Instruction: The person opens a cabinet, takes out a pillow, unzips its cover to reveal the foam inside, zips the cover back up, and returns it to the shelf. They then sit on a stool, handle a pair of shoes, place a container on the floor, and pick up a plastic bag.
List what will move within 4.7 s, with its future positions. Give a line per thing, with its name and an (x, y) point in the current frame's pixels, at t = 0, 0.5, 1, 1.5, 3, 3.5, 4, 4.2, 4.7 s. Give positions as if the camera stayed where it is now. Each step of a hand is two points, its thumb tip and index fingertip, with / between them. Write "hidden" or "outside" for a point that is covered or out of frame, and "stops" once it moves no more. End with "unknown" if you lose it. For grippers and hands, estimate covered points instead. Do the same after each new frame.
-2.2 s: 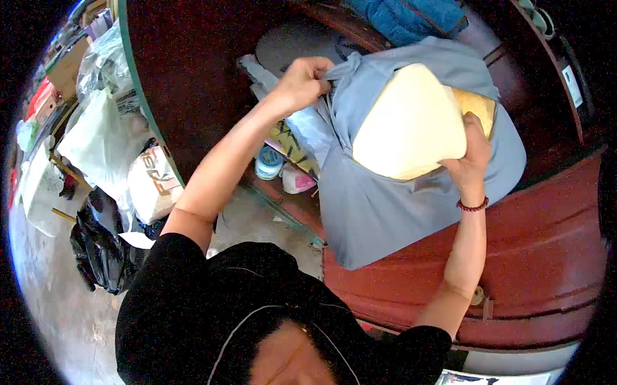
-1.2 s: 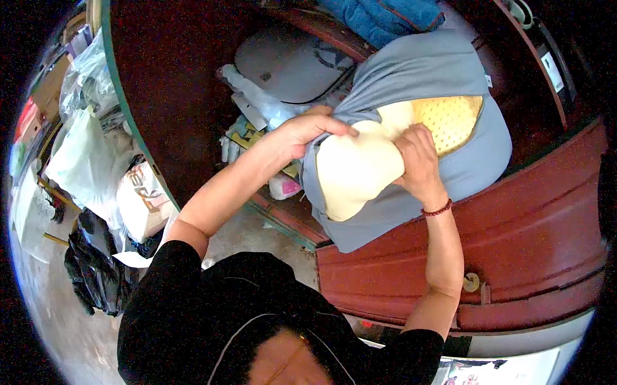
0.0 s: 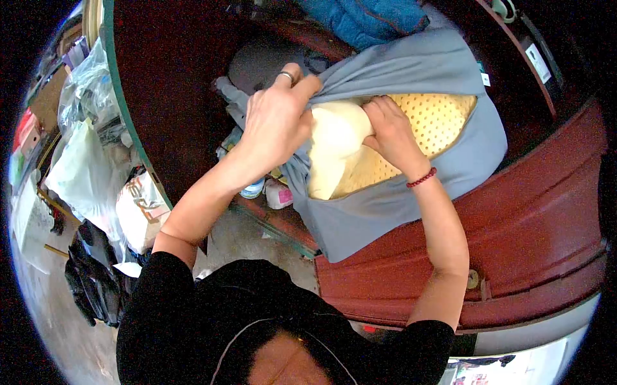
foam pillow with gray cover: (395, 140) (401, 150) (399, 156) (398, 156) (388, 148) (416, 121) (395, 83) (391, 79) (387, 77)
left hand: (301, 109)/(312, 84) (296, 113)/(310, 94) (317, 102)/(328, 87) (316, 78)/(326, 71) (319, 175)/(288, 138) (367, 86)/(366, 18) (325, 22)/outside (328, 15)/outside (354, 20)/(362, 10)
right hand: (364, 137)/(369, 113) (369, 135)/(374, 111) (359, 133)/(368, 108) (345, 124)/(357, 94) (342, 150)/(340, 116) (435, 101)/(452, 80) (389, 74)/(407, 51) (350, 50)/(365, 23) (330, 54)/(349, 24)

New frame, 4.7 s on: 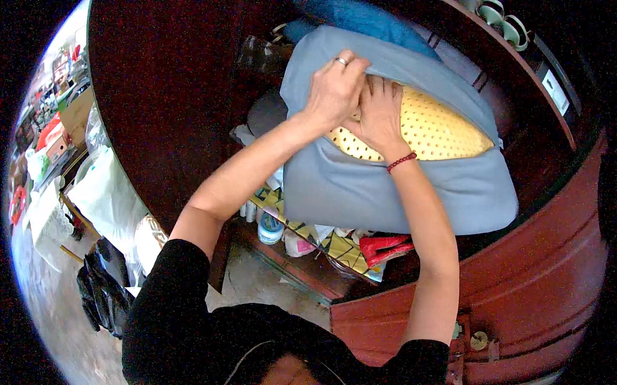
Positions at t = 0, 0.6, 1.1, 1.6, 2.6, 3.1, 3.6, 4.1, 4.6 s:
foam pillow with gray cover: (395, 137) (391, 156) (391, 173) (398, 171) (486, 202) (440, 234) (369, 265) (360, 262) (350, 252)
left hand: (357, 75)/(364, 63) (363, 77)/(375, 63) (310, 145)/(317, 132) (306, 160)/(307, 149) (481, 197)/(481, 186) (463, 222)/(465, 217) (385, 231)/(397, 232) (372, 225)/(379, 226) (353, 240)/(355, 243)
right hand: (337, 112)/(356, 78) (314, 104)/(312, 82) (412, 176)/(417, 165) (504, 138)/(502, 155) (497, 109)/(513, 113) (469, 170)/(491, 173) (392, 214)/(402, 213) (372, 217)/(397, 208) (364, 218)/(385, 211)

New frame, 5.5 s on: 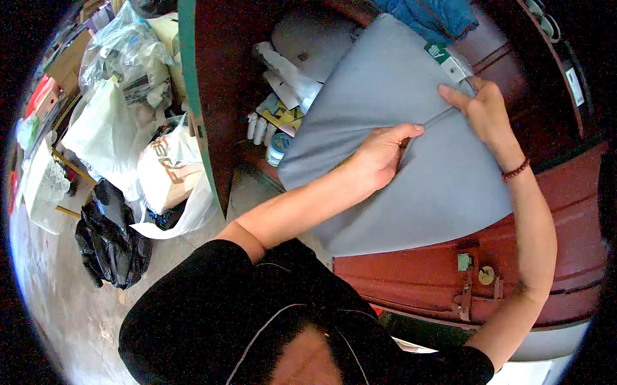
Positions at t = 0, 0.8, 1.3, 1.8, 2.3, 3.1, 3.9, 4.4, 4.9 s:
foam pillow with gray cover: (400, 149) (445, 156) (486, 134) (492, 89) (491, 63) (480, 51) (483, 63) (492, 97) (500, 151)
left hand: (421, 128)/(424, 134) (339, 157)/(340, 161) (327, 170)/(328, 161) (363, 75)/(349, 57) outside outside (449, 59)/(474, 45) unknown
right hand: (445, 91)/(451, 84) (552, 85)/(555, 88) unknown

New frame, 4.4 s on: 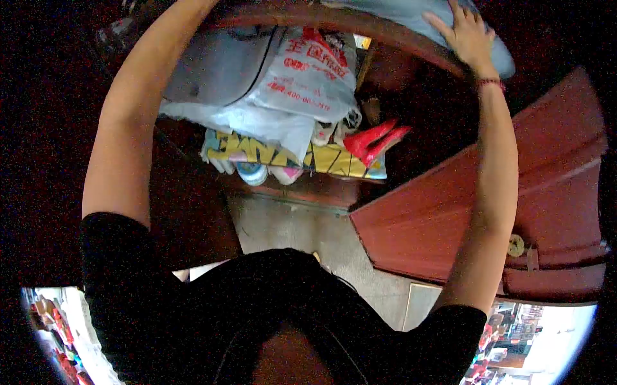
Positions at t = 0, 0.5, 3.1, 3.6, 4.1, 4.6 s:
foam pillow with gray cover: (403, 16) (450, 246) stops
green and dark brown cabinet door: (67, 173) (67, 173) (159, 323) (157, 322) (177, 294) (179, 307)
red and green cabinet door with lock: (516, 202) (516, 202) (418, 295) (424, 348) (442, 299) (457, 264)

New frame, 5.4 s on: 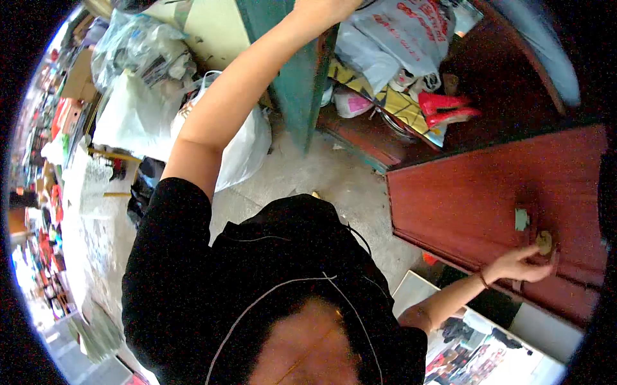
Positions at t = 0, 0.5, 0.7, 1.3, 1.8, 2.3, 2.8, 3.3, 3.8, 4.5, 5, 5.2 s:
green and dark brown cabinet door: (294, 63) (247, 9) outside (249, 97) (257, 103) (265, 108) (273, 114) stops
red and green cabinet door with lock: (506, 212) (469, 208) stops
orange and yellow plastic stool: hidden hidden (326, 344) (326, 344) (326, 344) (326, 344) (326, 344) (329, 345) (322, 340) (343, 302) (330, 249) (325, 233)
right hand: (539, 242)/(551, 262) (365, 98)/(373, 84) (275, 110)/(277, 82) (225, 141)/(225, 119) (207, 263)/(208, 256) (246, 370)/(246, 368) (316, 371)/(314, 369) (327, 351)/(326, 352) (328, 345)/(325, 345) (344, 311)/(342, 310) (334, 252)/(332, 251) (335, 234)/(331, 231)

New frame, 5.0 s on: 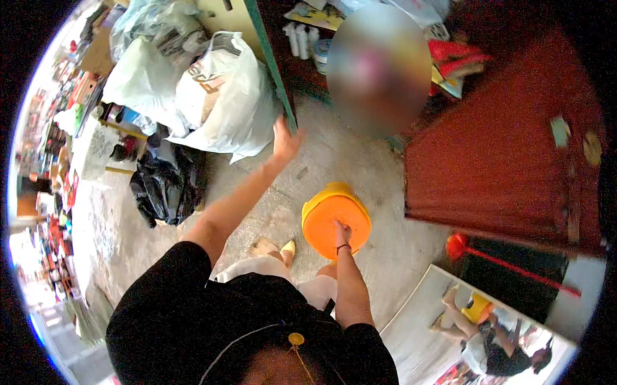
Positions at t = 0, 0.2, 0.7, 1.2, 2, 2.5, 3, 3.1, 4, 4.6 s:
green and dark brown cabinet door: (270, 53) (270, 53) (270, 53) (270, 53) (270, 53) (288, 99) (285, 93) (282, 89) (290, 87) (290, 87)
orange and yellow plastic stool: (335, 221) (331, 204) (323, 194) (314, 196) (317, 196) (321, 198) stops
large stuffed white plastic bag: (227, 101) (227, 101) (213, 112) (212, 138) (225, 109) (220, 103) stops
left hand: (302, 135)/(283, 119) (273, 90)/(251, 79) (244, 113)/(249, 96) (243, 116)/(242, 107) (242, 119)/(247, 103) (291, 108)/(284, 107) (291, 99)/(278, 91) (288, 100)/(275, 92) (327, 122)/(327, 113) (336, 130)/(336, 123)
right hand: (339, 221)/(337, 221) (342, 203)/(338, 200) (310, 198)/(321, 200) (302, 191)/(305, 179) (322, 203)/(324, 201) (370, 138)/(369, 138) (370, 125)/(370, 124) (374, 119)/(374, 118) (436, 41)/(467, 64) (437, 40)/(469, 62)

